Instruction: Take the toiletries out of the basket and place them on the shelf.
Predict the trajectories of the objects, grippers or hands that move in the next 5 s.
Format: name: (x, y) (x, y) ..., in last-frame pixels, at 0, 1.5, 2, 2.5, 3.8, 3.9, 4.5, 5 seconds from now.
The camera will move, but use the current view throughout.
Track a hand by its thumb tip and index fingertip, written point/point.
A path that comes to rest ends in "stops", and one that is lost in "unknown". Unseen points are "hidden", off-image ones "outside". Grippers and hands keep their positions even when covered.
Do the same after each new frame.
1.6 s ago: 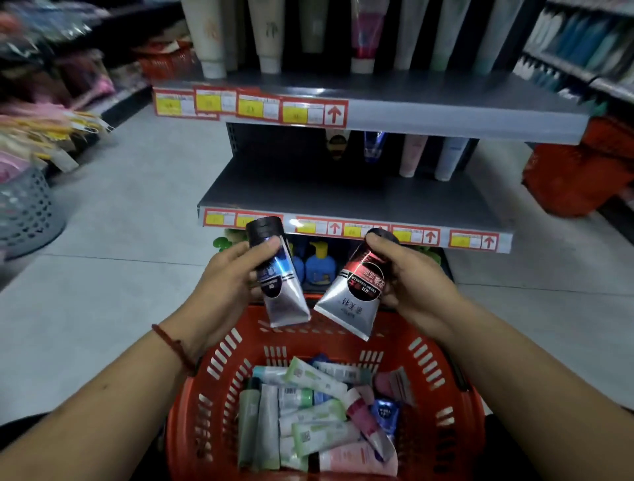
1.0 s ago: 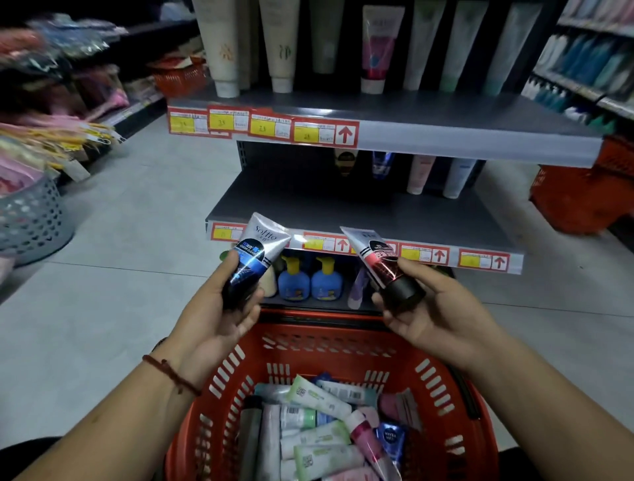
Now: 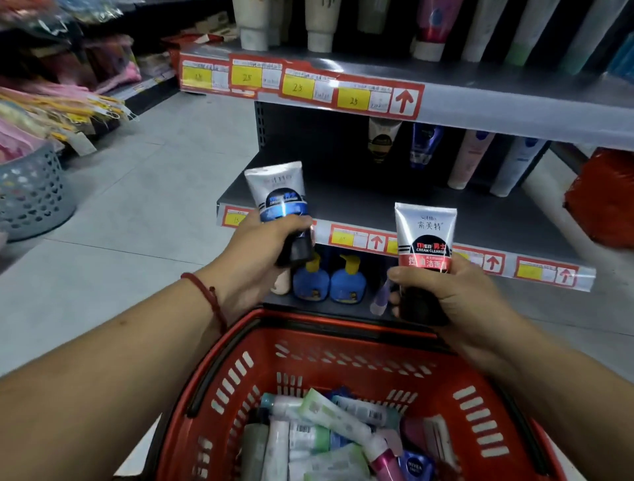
silver and blue men's cleanser tube: (281, 210) (352, 137) (345, 133) stops
silver and red men's cleanser tube: (424, 262) hidden hidden (379, 198) (287, 129) (287, 131) stops
left hand: (316, 223)/(305, 219) (358, 163)/(349, 143) (352, 159)/(347, 140) (316, 159)/(311, 146) (278, 140)/(277, 137) (282, 147)/(280, 143) (263, 204)/(250, 164) (337, 338)/(329, 280)

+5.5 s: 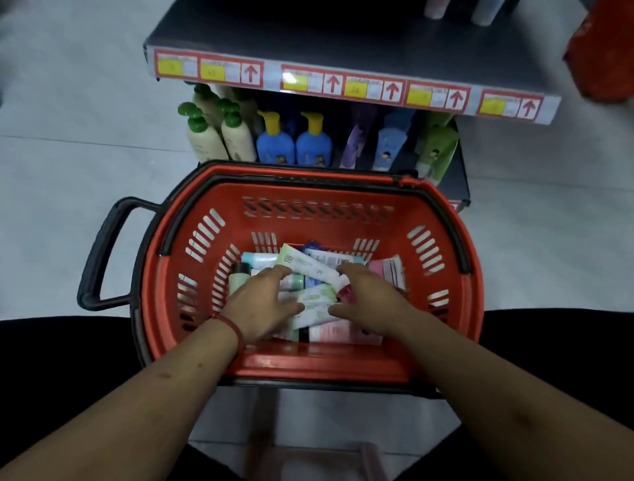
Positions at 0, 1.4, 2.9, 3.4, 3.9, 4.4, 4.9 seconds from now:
white and green tube: hidden (251, 263) (235, 102) (214, 44) (228, 60) outside outside
white and green tube: hidden (299, 274) (393, 80) (409, 17) (400, 22) outside outside
left hand: (304, 305)/(290, 269) (234, 282)/(232, 272) (237, 21)/(238, 64) (193, 29)/(218, 61) (236, 69)/(243, 64) outside outside
right hand: (329, 309)/(338, 264) (309, 289)/(311, 264) (414, 37)/(388, 74) (456, 17)/(397, 71) (411, 42)/(368, 61) outside outside

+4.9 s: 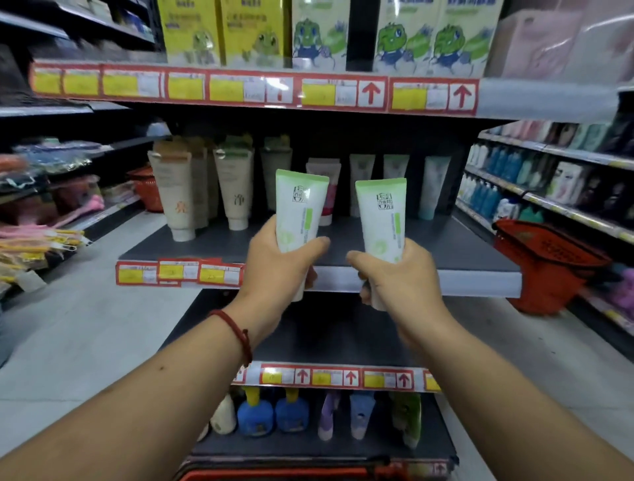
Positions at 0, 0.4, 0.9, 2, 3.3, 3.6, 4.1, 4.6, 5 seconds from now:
white and green tube: (297, 230) (321, 200) (310, 195) (361, 179) (367, 190) stops
white and green tube: (382, 236) (391, 191) (364, 185) hidden hidden hidden hidden hidden hidden
left hand: (328, 236)/(314, 222) (346, 208)/(338, 196) (332, 201)/(325, 195) (368, 193)/(362, 178) (318, 294)/(300, 239) (297, 459)/(284, 378) outside outside outside
right hand: (353, 253)/(365, 249) (368, 205)/(374, 204) (342, 199)/(355, 193) (404, 210)/(414, 211) (344, 311)/(352, 244) (323, 475)/(329, 384) outside outside outside

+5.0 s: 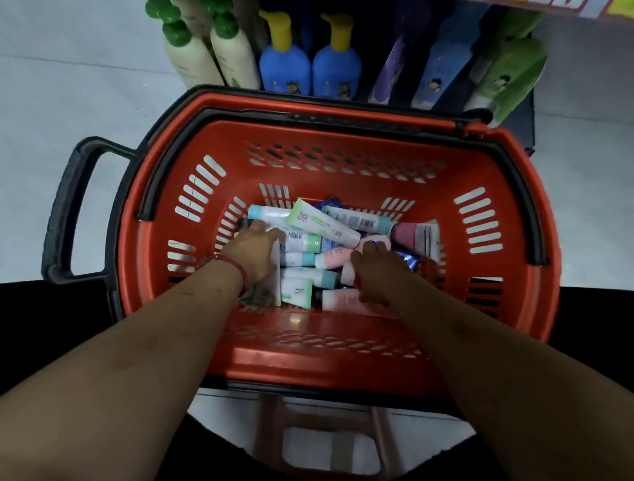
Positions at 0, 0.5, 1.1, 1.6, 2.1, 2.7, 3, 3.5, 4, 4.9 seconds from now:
white and green tube: (275, 274) (271, 277) (260, 161) outside outside hidden hidden hidden hidden hidden
pink and white Softto tube: (351, 275) (368, 286) (391, 159) outside outside hidden hidden hidden hidden hidden
left hand: (269, 263)/(282, 237) (280, 280)/(271, 254) (227, 125)/(241, 162) outside outside unknown
right hand: (364, 297)/(358, 257) (341, 281)/(366, 255) (387, 108)/(377, 133) outside outside unknown

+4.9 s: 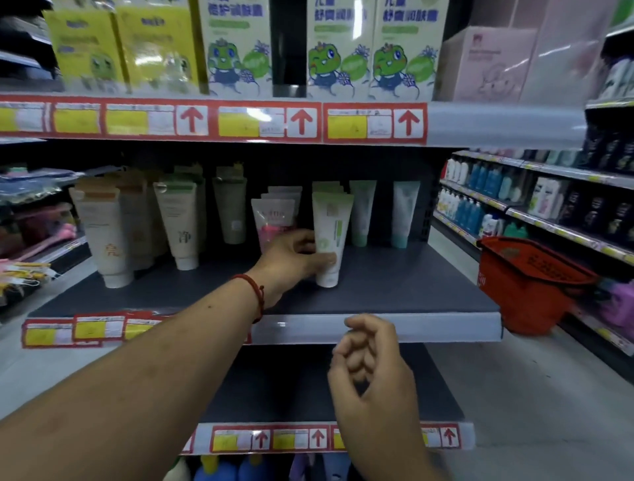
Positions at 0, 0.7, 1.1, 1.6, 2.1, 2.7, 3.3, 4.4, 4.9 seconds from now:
left hand: (335, 258)/(329, 242) (336, 257)/(329, 247) (335, 256)/(322, 252) (309, 273)/(292, 247) outside/(204, 473) outside outside outside outside
right hand: (330, 360)/(336, 330) (331, 393)/(333, 358) (325, 402)/(325, 365) (303, 413)/(309, 370) outside outside outside outside outside

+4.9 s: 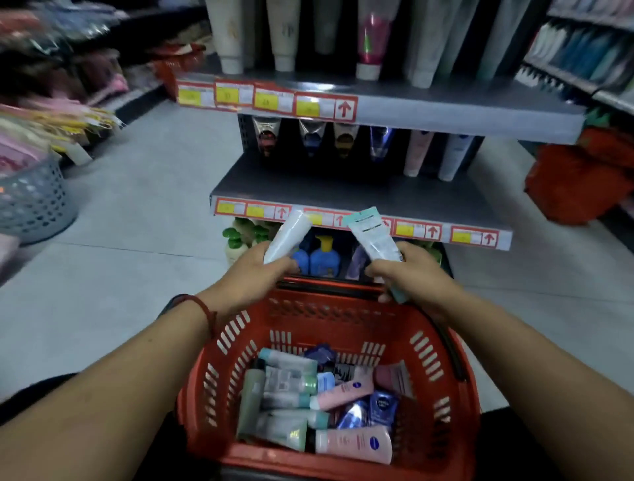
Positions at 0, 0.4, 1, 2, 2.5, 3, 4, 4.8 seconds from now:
white and green tube: (285, 241) (278, 231) (271, 248) (280, 218) (296, 210) (287, 213) (439, 64) (493, 12)
white and teal tube: (379, 250) (393, 232) (394, 235) (386, 233) (397, 233) (384, 221) (536, 94) (545, 27)
left hand: (295, 260)/(290, 258) (279, 219)/(294, 232) (275, 211)/(291, 230) (276, 226)/(278, 224) (292, 218)/(295, 209) (287, 220)/(295, 215) (461, 85)/(448, 84) (515, 7)/(503, 9)
right hand: (367, 269)/(376, 260) (389, 217)/(379, 225) (391, 223)/(374, 228) (380, 238)/(368, 235) (388, 218)/(386, 223) (394, 222)/(413, 215) (509, 96)/(528, 86) (530, 17)/(533, 27)

